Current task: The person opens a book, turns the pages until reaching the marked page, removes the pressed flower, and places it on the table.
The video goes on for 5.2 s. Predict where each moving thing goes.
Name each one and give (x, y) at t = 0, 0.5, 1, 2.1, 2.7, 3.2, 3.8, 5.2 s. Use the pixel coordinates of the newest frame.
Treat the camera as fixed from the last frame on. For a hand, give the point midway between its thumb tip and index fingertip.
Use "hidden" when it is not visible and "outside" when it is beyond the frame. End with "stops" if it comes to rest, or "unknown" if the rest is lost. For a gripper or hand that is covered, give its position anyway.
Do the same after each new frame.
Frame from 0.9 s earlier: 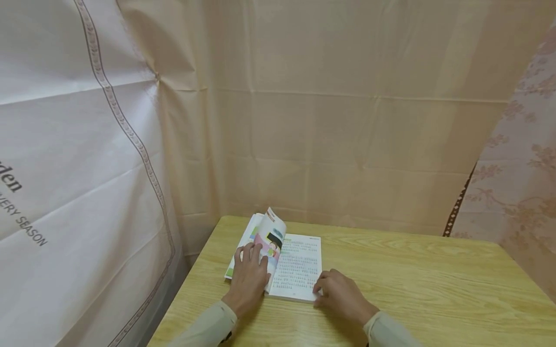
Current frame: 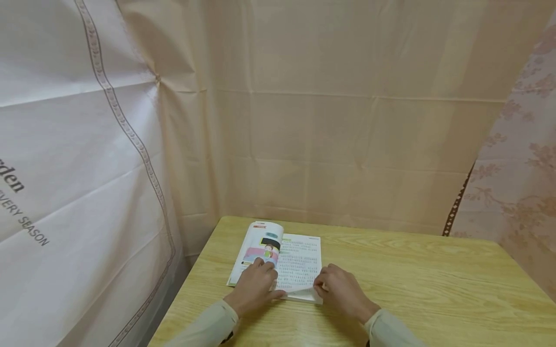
left hand: (280, 288) (278, 281) (272, 268) (273, 272) (280, 290) (279, 286) (275, 261) (271, 276)
right hand: (316, 288) (314, 274) (312, 293) (315, 299) (318, 290) (315, 281) (314, 287) (317, 295)

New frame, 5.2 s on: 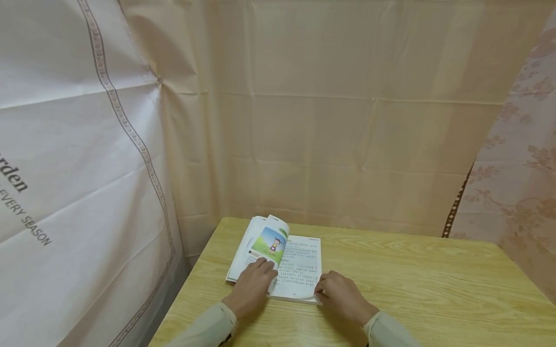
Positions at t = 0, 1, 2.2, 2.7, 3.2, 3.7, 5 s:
left hand: (271, 277) (280, 289) (274, 258) (272, 279) (273, 279) (280, 288) (272, 256)
right hand: (317, 296) (315, 284) (314, 297) (315, 299) (319, 295) (319, 291) (314, 293)

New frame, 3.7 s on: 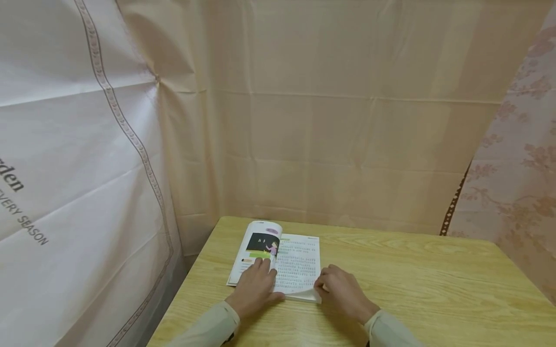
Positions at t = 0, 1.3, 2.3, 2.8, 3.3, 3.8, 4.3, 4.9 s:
left hand: (279, 287) (270, 255) (268, 273) (280, 290) (277, 279) (270, 272) (276, 276) (272, 281)
right hand: (318, 289) (313, 291) (315, 294) (316, 286) (316, 274) (313, 286) (313, 297) (317, 296)

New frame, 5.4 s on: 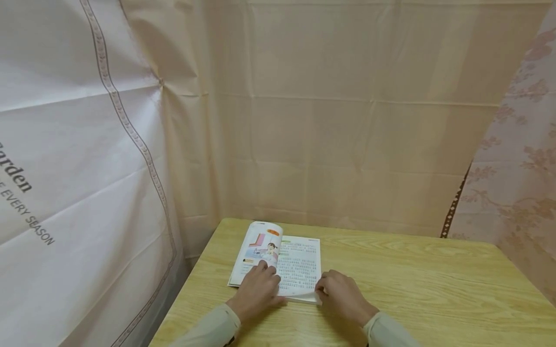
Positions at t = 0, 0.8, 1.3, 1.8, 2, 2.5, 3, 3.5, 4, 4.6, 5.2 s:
left hand: (281, 295) (277, 282) (273, 261) (270, 267) (269, 273) (270, 281) (281, 289) (279, 285) (271, 277) (274, 265) (274, 281)
right hand: (319, 293) (315, 275) (312, 288) (313, 298) (313, 297) (317, 295) (317, 288) (316, 279) (313, 285) (312, 294) (313, 299)

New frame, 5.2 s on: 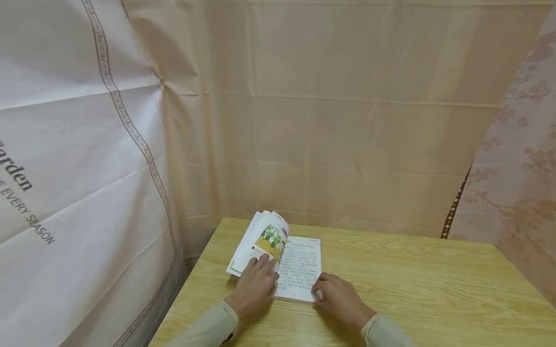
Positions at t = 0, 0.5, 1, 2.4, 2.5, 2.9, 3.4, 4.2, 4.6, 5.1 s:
left hand: (274, 281) (274, 281) (281, 294) (276, 259) (275, 261) (273, 281) (274, 282) (282, 287) (282, 291) (281, 286)
right hand: (313, 299) (315, 297) (318, 292) (313, 293) (313, 297) (314, 300) (315, 300) (319, 296) (318, 293) (316, 281)

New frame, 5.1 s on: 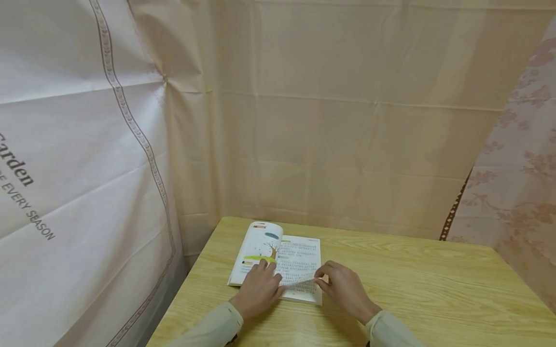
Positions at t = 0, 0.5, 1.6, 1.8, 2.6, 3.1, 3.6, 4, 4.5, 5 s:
left hand: (281, 285) (277, 262) (271, 268) (274, 276) (280, 286) (275, 279) (273, 269) (279, 280) (274, 281) (281, 289)
right hand: (316, 281) (314, 287) (315, 298) (317, 296) (315, 283) (317, 282) (314, 297) (315, 300) (316, 298) (316, 295)

